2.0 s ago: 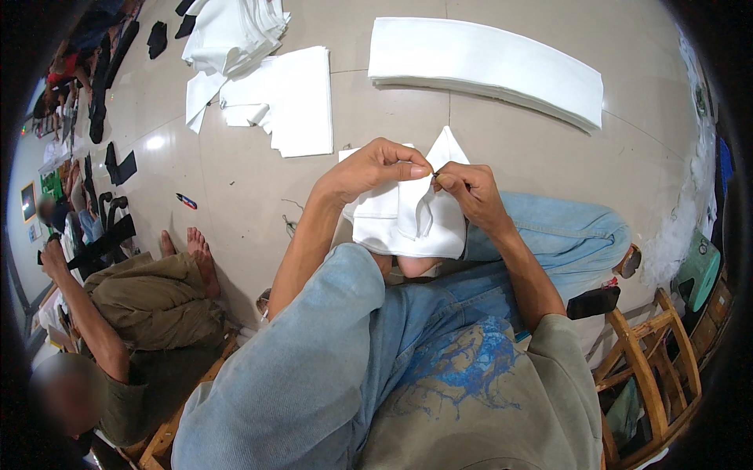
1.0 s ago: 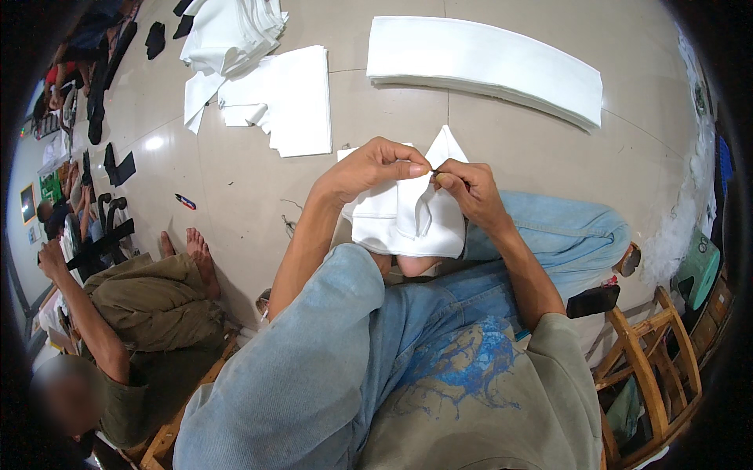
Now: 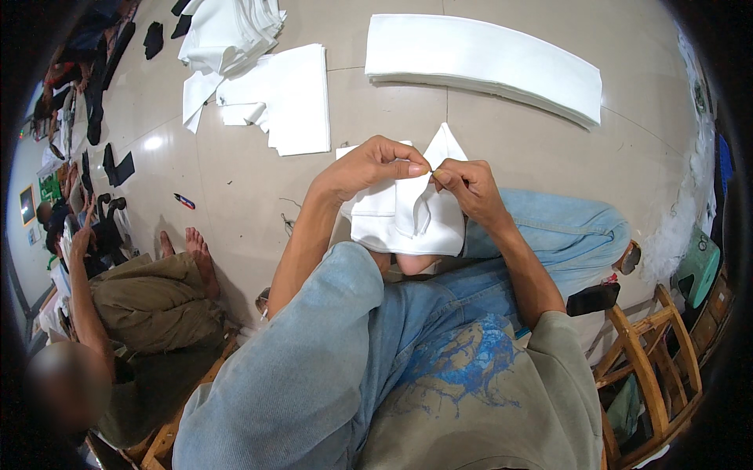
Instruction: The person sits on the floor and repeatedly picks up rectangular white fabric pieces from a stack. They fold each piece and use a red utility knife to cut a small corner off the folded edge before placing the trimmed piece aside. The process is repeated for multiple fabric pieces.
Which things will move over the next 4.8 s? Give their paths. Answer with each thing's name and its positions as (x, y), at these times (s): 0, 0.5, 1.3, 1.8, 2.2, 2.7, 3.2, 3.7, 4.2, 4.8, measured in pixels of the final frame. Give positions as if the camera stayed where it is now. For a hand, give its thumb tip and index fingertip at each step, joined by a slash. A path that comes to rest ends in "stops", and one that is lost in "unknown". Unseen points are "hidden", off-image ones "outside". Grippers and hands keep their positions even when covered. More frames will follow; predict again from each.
red thread snips: (435, 176) (488, 144) (500, 149) stops
white fabric strip: (407, 213) (404, 201) (393, 187) (361, 177) (328, 166) (502, 51) (500, 56) (493, 55) stops
white fabric strip: hidden hidden hidden hidden (408, 214) (408, 214) (408, 214) (408, 214) (414, 218) (425, 224)
left hand: (422, 172)/(428, 175) (410, 162)/(416, 169) (341, 186)/(336, 193) (260, 165)/(241, 147) (186, 151)/(194, 131) (355, 16)/(366, 1) (372, 32)/(386, 12) (341, 80)/(335, 61) (400, 177)/(403, 165) (430, 210)/(436, 187)
right hand: (437, 173)/(439, 188) (469, 136)/(471, 141) (435, 170)/(446, 169) (430, 172)/(438, 165) (452, 149)/(459, 145) (615, 85)/(611, 73) (605, 91)/(602, 78) (572, 107)/(572, 100) (443, 216)/(449, 199) (451, 213)/(463, 192)

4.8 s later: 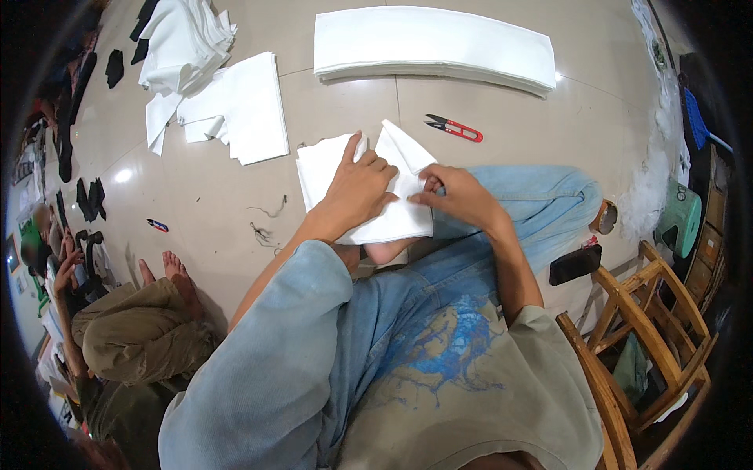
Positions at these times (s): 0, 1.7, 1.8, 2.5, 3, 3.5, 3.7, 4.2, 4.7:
white fabric strip: (391, 211) (369, 205) stops
left hand: (393, 196)/(396, 173) (364, 158)/(369, 160) (364, 159)/(369, 161) (362, 160)/(367, 166) (363, 163)/(367, 167) (365, 163)/(368, 164) (364, 162)/(369, 164) (365, 163)/(368, 165) (356, 151)/(361, 157)
right hand: (414, 196)/(425, 175) (383, 170)/(380, 178) (382, 170)/(380, 178) (380, 174)/(377, 183) (380, 175)/(378, 185) (382, 173)/(378, 179) stops

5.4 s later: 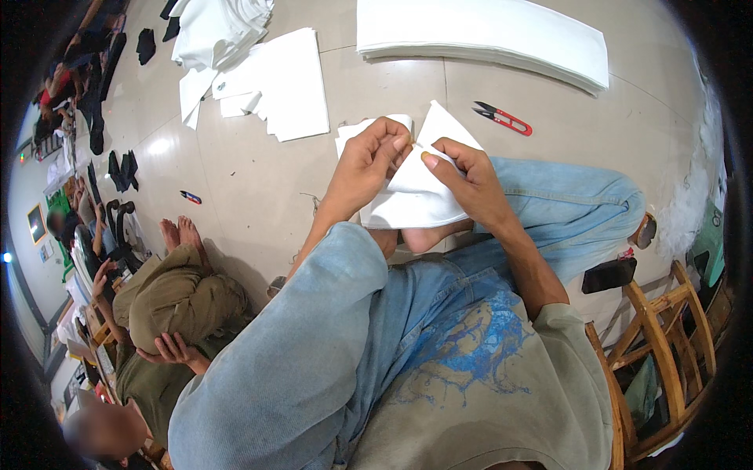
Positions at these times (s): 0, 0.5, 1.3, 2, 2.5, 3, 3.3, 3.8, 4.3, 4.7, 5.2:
white fabric strip: (412, 193) (412, 193) (412, 193) (411, 195) (377, 188) (489, 29) (488, 18) (491, 18) (483, 17) stops
white fabric strip: hidden hidden hidden hidden hidden (386, 168) (386, 168) (386, 168) (398, 177) (400, 180) (393, 177)
left hand: (406, 140)/(409, 142) (409, 142)/(415, 146) (395, 128)/(400, 139) (401, 156)/(403, 152) (365, 165)/(372, 148) outside outside (365, 22)/(351, 11) (399, 145)/(401, 132) (411, 148)/(414, 134) (393, 143)/(398, 136)
right hand: (427, 159)/(422, 165) (425, 162)/(422, 166) (426, 161)/(423, 168) (421, 171)/(423, 174) (389, 165)/(375, 167) (648, 77)/(650, 68) (610, 33)/(603, 26) (613, 41)/(615, 29) (407, 171)/(411, 155) (423, 150)/(418, 153) (407, 154)/(411, 159)

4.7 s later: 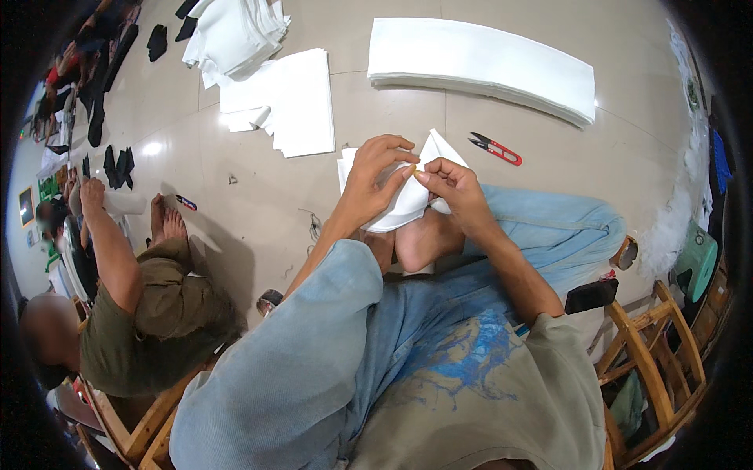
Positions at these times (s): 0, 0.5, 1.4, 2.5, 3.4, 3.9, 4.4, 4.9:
left hand: (411, 173)/(415, 160) (396, 167)/(400, 161) (389, 161)/(391, 165) (395, 168)/(396, 169) (393, 174)/(396, 173) (390, 170)/(393, 170) (394, 173)/(393, 173) (383, 152)/(385, 156)
right hand: (422, 175)/(417, 178) (407, 178)/(410, 183) stops

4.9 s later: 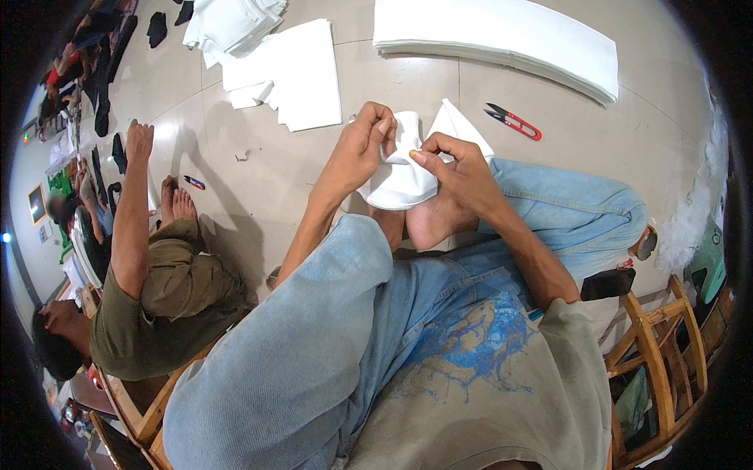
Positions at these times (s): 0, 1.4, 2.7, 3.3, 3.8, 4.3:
white fabric strip: (400, 180) (382, 181) (506, 27) (507, 30) (502, 24) (502, 24)
left hand: (391, 124)/(394, 127) (379, 168)/(382, 172) outside outside (383, 46)/(377, 35) (400, 133)/(407, 119)
right hand: (417, 157)/(420, 160) (381, 188)/(389, 175) (620, 51)/(615, 55) (611, 59)/(619, 60) (583, 77)/(584, 72) (433, 133)/(426, 115)

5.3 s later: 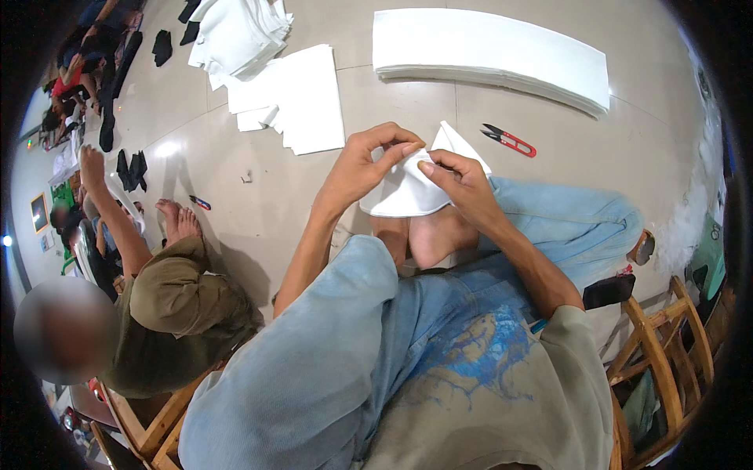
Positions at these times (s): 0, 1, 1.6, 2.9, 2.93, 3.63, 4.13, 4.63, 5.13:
left hand: (414, 149)/(419, 147) (412, 155)/(416, 154) (412, 157)/(414, 156) (407, 133)/(405, 136) (409, 135)/(407, 137) (397, 126)/(400, 142) (413, 150)/(418, 150) (413, 151)/(415, 156) (397, 132)/(402, 134)

